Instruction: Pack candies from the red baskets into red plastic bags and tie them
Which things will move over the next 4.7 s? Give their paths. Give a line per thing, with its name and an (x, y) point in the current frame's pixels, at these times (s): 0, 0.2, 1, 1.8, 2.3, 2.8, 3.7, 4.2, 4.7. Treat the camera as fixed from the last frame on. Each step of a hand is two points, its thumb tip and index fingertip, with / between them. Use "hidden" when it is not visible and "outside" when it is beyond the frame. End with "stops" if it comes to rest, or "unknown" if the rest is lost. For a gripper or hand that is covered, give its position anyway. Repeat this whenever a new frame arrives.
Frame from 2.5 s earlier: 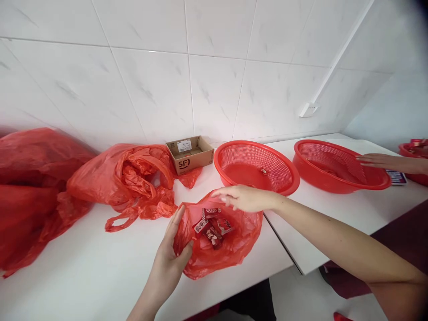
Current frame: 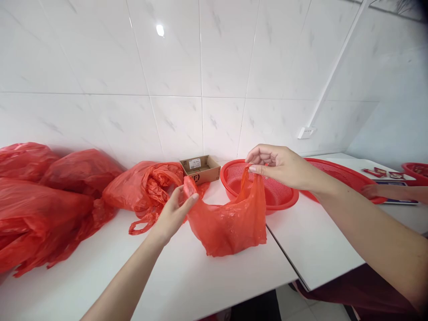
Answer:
red plastic bag: (227, 223) (230, 223) (203, 227) (208, 226) (194, 238) (197, 251) (201, 252) (202, 253) (191, 255)
left hand: (200, 194)/(197, 188) (210, 191)/(209, 190) (214, 182)/(215, 202) (194, 200)/(208, 194) (145, 248)/(155, 253) (184, 235)/(188, 238) (185, 245)/(192, 240) (183, 241)/(187, 253) (159, 259)/(161, 251)
right hand: (249, 168)/(247, 166) (250, 169)/(249, 167) (204, 184)/(200, 179) (205, 195)/(195, 192) (236, 198)/(243, 205) (205, 217)/(201, 218) (207, 226)/(204, 230) (213, 221)/(213, 229) (224, 209)/(223, 219)

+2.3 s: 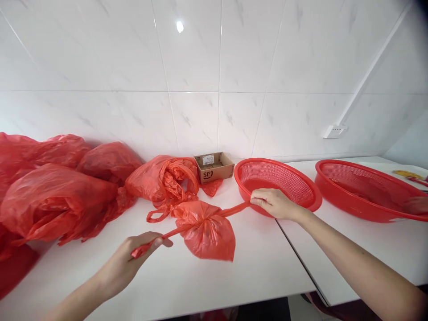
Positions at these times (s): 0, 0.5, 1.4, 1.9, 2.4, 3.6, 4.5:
red plastic bag: (207, 232) (209, 245) (212, 247) (213, 248) (204, 248) hidden hidden
red plastic bag: (164, 211) (164, 211) (164, 211) (164, 211) (164, 211) (164, 211) (196, 201)
left hand: (162, 235)/(170, 241) (197, 227)/(200, 231) (197, 237)/(204, 234) (196, 233)/(199, 245) (174, 247)/(175, 240) unknown
right hand: (251, 197)/(258, 205) (218, 213)/(214, 213) (219, 222)/(216, 226) (225, 218)/(225, 226) (238, 207)/(236, 217) (227, 236)/(230, 236) (252, 254)/(244, 245)

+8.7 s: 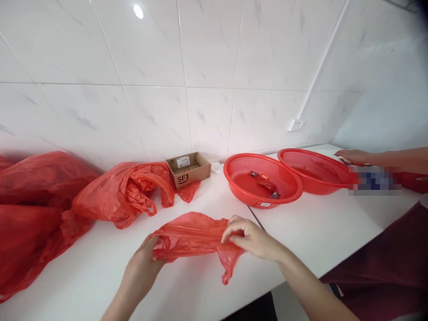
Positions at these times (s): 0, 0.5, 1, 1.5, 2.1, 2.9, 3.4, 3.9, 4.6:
red plastic bag: (197, 239) (206, 244) (198, 257) (211, 282) (223, 277) (205, 255) (205, 261) (202, 260) (198, 258)
red and gold candy packets: (265, 184) (265, 184) (265, 184) (267, 200) (219, 236) (211, 246) stops
dark red wrapped candy: (253, 174) (253, 174) (253, 174) (253, 174) (253, 174) (253, 174) (260, 186) (247, 181) (189, 269)
left hand: (170, 252)/(169, 241) (183, 250)/(180, 230) (166, 260)/(164, 236) (176, 268)/(170, 244) (183, 258)/(174, 236) (176, 260)/(171, 233) (169, 272)/(145, 243) unknown
right hand: (233, 236)/(221, 238) (216, 249)/(198, 244) (258, 210)/(253, 194) (265, 209)/(261, 198) (225, 237)/(216, 220) (264, 216)/(258, 208) (262, 193)/(257, 186) (250, 198)/(242, 190) (253, 220)/(249, 208)

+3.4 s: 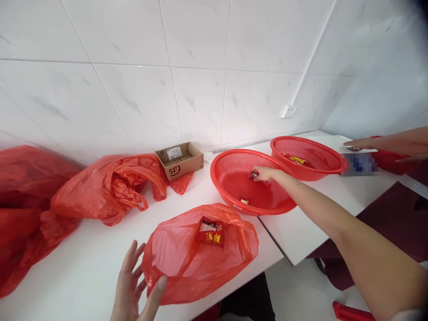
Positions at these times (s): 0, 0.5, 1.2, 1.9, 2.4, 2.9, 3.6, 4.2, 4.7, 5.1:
red plastic bag: (199, 252) (197, 251) (193, 250) (190, 249) (193, 252) (186, 252) (172, 252) (168, 212) (176, 250) (169, 236)
dark red wrapped candy: (254, 175) (242, 170) (184, 261) (184, 261) (184, 261) (184, 261) hidden hidden hidden hidden
red and white wrapped candies: (245, 201) (245, 201) (246, 197) (240, 176) (191, 267) (191, 267) hidden hidden hidden hidden
right hand: (256, 181)/(251, 174) (244, 187)/(236, 179) (247, 208)/(243, 197) (235, 185)/(228, 176) (223, 201)/(219, 187) (252, 230)/(234, 215) (242, 184)/(243, 180) (218, 144)/(214, 137) (173, 179)/(155, 171) (179, 214)/(170, 200)

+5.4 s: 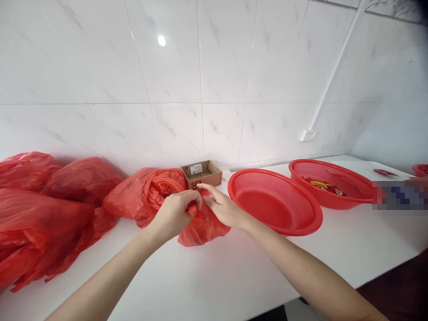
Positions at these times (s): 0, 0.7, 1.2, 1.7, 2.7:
red plastic bag: (203, 223) (201, 245) (204, 254) (203, 258) (191, 260)
left hand: (191, 209)/(201, 211) (157, 257)/(158, 269) (192, 233)/(192, 240) (192, 237)/(193, 245) (163, 258)/(168, 274)
right hand: (204, 197)/(196, 186) (232, 209)/(230, 214) (214, 226)/(210, 221) (212, 232)/(206, 231) (215, 222)/(217, 231)

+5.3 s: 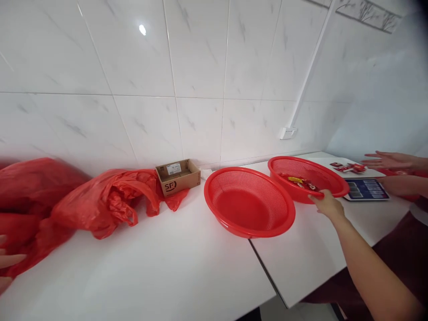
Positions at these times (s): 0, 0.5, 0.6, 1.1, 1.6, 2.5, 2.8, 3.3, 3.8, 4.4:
red plastic bag: hidden hidden hidden hidden hidden (119, 241) (156, 247) (139, 271) (125, 291) (153, 292)
round red plastic basket: (308, 178) (272, 156) (234, 170) (190, 240) (225, 205) stops
right hand: (308, 189)/(319, 193) (300, 183)/(304, 177) (275, 201)/(278, 190) (241, 260)/(240, 247) (238, 244)/(254, 225) (128, 240)/(121, 234) (176, 232)/(181, 217) (168, 242)/(178, 216) (201, 275)/(188, 282) (176, 269)/(179, 252)

